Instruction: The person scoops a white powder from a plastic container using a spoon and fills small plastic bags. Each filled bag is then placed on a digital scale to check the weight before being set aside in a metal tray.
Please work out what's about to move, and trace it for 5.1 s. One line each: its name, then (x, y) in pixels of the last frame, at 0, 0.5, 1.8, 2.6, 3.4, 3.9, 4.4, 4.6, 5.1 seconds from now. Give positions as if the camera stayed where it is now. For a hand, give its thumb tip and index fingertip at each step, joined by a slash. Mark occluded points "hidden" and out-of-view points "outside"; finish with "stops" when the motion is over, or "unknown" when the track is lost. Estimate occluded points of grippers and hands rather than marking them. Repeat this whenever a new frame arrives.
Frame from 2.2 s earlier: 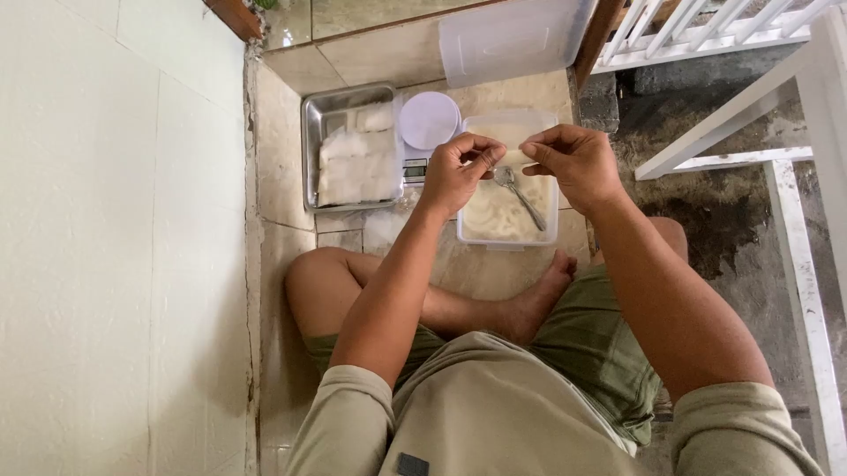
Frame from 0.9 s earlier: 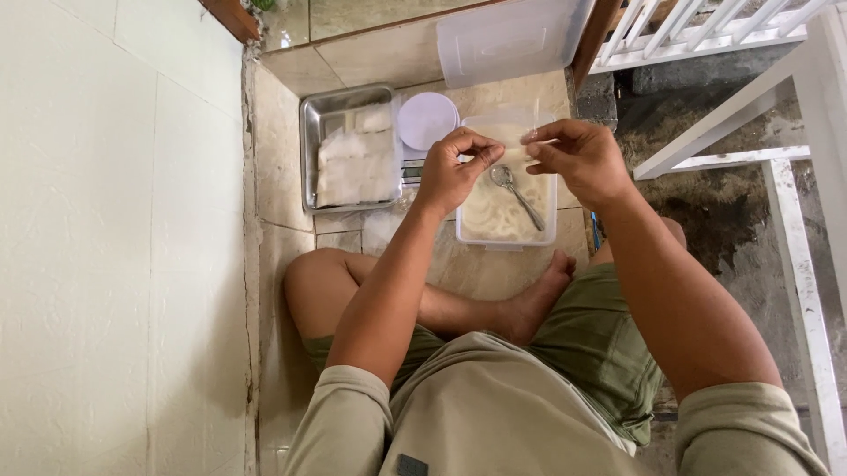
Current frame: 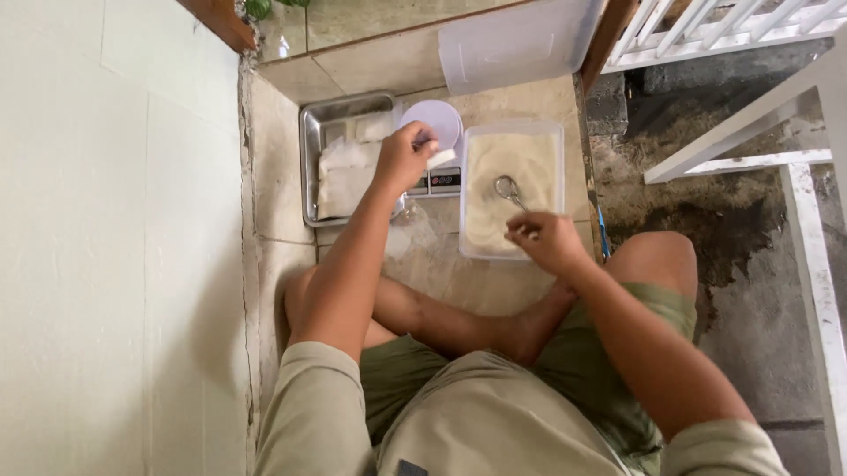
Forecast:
small clear plastic bag of powder: (439, 155) (437, 139) (429, 140) (436, 122) (437, 114) (485, 186) (494, 198) stops
left hand: (437, 145)/(436, 138) (429, 128)/(433, 130) (507, 245)/(501, 245) (451, 134)/(426, 118) (425, 121)/(425, 119) (466, 186)/(468, 181) (486, 196)/(486, 191) (486, 199)/(488, 194) (489, 203)/(487, 195)
right hand: (512, 238)/(511, 226) (511, 240)/(509, 233) (516, 226)/(518, 225) (512, 218)/(513, 215) (510, 223)/(509, 221) (491, 198)/(501, 164) (488, 201)/(493, 185) (499, 199)/(502, 188) (502, 190)/(504, 182)

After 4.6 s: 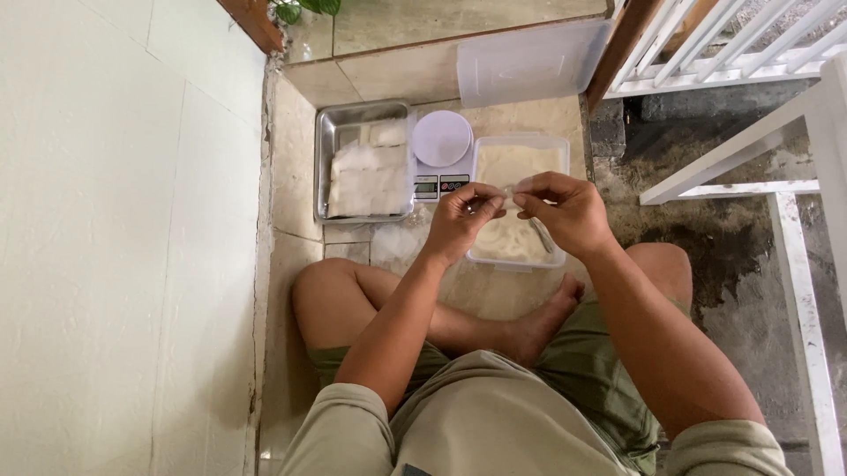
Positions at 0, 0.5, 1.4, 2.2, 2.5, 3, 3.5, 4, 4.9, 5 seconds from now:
small clear plastic bag of powder: (510, 197) (510, 197) (385, 129) (367, 123) (381, 126) hidden hidden hidden hidden hidden
small clear plastic bag of powder: hidden hidden hidden hidden hidden hidden (431, 231) (428, 218) (434, 219) (449, 218)
left hand: (502, 198)/(504, 194) (504, 202)/(502, 195) (374, 129)/(375, 128) (359, 104)/(354, 118) (372, 108)/(366, 121) (424, 198)/(419, 196) (436, 233)/(439, 230) (405, 212)/(411, 205) (417, 214)/(427, 196) (437, 215)/(450, 201)
right hand: (515, 198)/(518, 188) (518, 190)/(520, 183) (528, 227)/(529, 218) (514, 223)/(512, 219) (514, 226)/(510, 222) (509, 228)/(508, 224) (510, 237)/(509, 232) (511, 237)/(510, 232) (483, 236)/(488, 214) (475, 232)/(478, 210)

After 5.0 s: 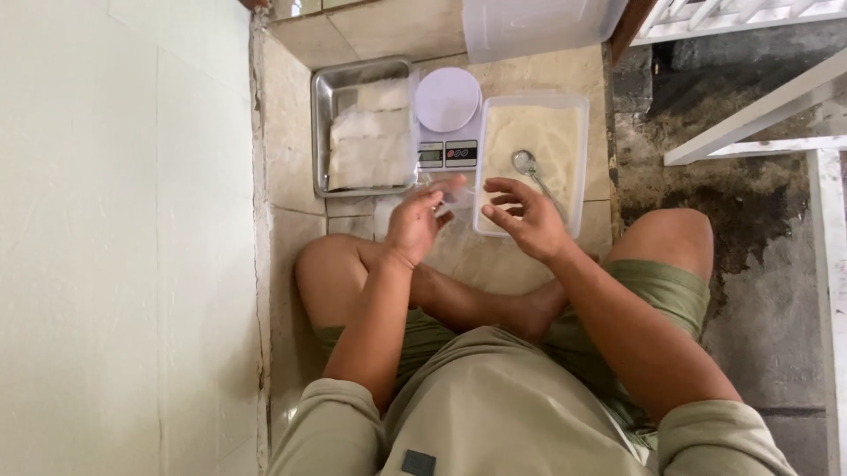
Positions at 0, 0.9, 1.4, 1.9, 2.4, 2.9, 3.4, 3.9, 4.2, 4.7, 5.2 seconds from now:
small clear plastic bag of powder: (455, 196) (503, 189) (511, 196) (509, 196) (509, 205) (506, 208) (498, 213) (506, 209) (509, 211) (515, 207) (515, 208)
left hand: (443, 193)/(457, 177) (509, 196)/(501, 179) (506, 200)/(503, 195) (507, 200)/(502, 191) (519, 223)/(517, 182) (520, 220)/(514, 182) (513, 214)/(508, 189) (512, 205)/(513, 179) (522, 211)/(512, 182) (527, 213)/(520, 180) (529, 215)/(524, 179)
right hand: (485, 210)/(488, 185) (506, 195)/(519, 163) (516, 201)/(523, 188) (519, 203)/(523, 203) (515, 202)/(520, 207) (519, 207)/(516, 205) (510, 219)/(509, 210) (512, 203)/(518, 209) (504, 208)/(508, 203) (508, 210)/(514, 207) (519, 207)/(524, 207)

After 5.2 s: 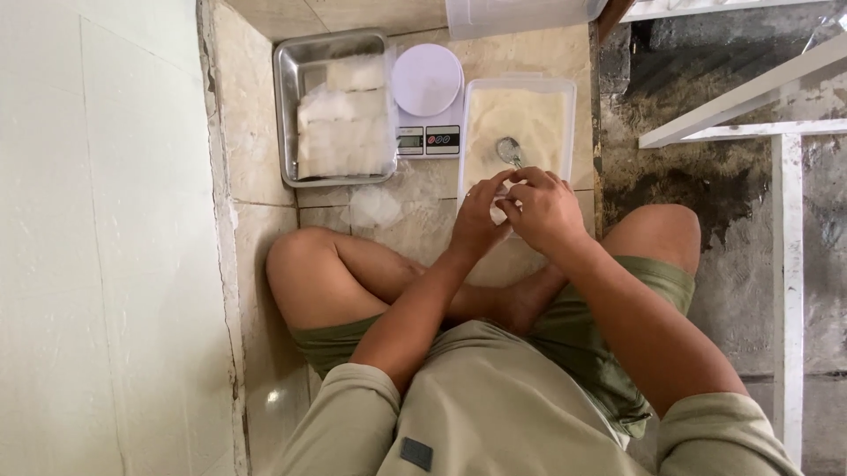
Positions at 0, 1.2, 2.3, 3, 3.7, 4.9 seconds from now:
metal spoon: (517, 161) (517, 161) (521, 151) (530, 150) (548, 164) (553, 155)
left hand: (515, 210)/(511, 173) (508, 208)/(503, 180) (505, 202)/(494, 175) (505, 202)/(491, 176) (510, 204)/(495, 174) (499, 200)/(499, 182)
right hand: (505, 202)/(510, 202) (499, 206)/(505, 195) (540, 153)/(539, 150) (580, 151)/(566, 152) (597, 142)/(580, 151) (592, 151)/(580, 152)

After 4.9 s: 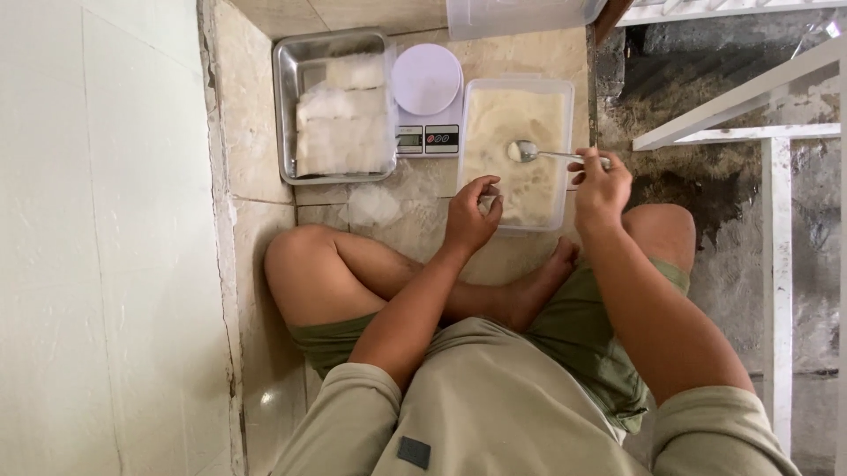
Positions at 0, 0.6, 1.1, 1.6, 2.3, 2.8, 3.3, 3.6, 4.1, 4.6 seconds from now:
small clear plastic bag of powder: (490, 200) (496, 195) (497, 193) (487, 202) (516, 164) (527, 152) (529, 150) (513, 153) (502, 164) (502, 163)
metal spoon: (552, 155) (550, 157) (537, 167) (530, 157) (533, 187) stops
left hand: (499, 199)/(499, 181) (502, 205)/(496, 178) (501, 201)/(495, 177) (496, 194)/(499, 188) (508, 166)/(503, 160) (516, 157)/(514, 142) (526, 150)/(521, 138) (520, 147)/(513, 136) (505, 173)/(504, 154) (491, 172)/(495, 159)
right hand: (590, 151)/(578, 152) (593, 133)/(579, 143) (554, 157)/(556, 161) (557, 168)/(551, 163) (527, 167)/(529, 159) (540, 139)/(540, 133) (537, 135)/(538, 129) (530, 139)/(532, 137) (528, 156)/(531, 144) (529, 165)/(528, 152)

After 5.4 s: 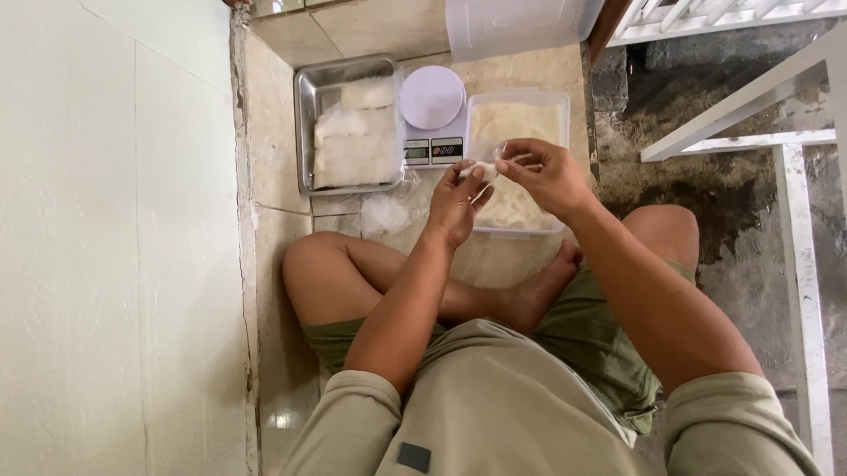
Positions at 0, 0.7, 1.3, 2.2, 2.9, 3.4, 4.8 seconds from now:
small clear plastic bag of powder: (486, 165) (499, 152) (510, 138) (506, 141) (505, 147) (505, 147) (435, 105)
left hand: (480, 167)/(474, 163) (515, 164)/(507, 138) (501, 136)/(498, 128) (499, 134)/(495, 132) (508, 138)/(503, 137) (500, 156)/(485, 139) (417, 86)/(426, 67)
right hand: (496, 165)/(504, 150) (503, 130)/(507, 127) (513, 123)/(516, 114) (513, 137)/(519, 126) (509, 145)/(512, 128) (522, 145)/(526, 135) (520, 189)/(517, 183)

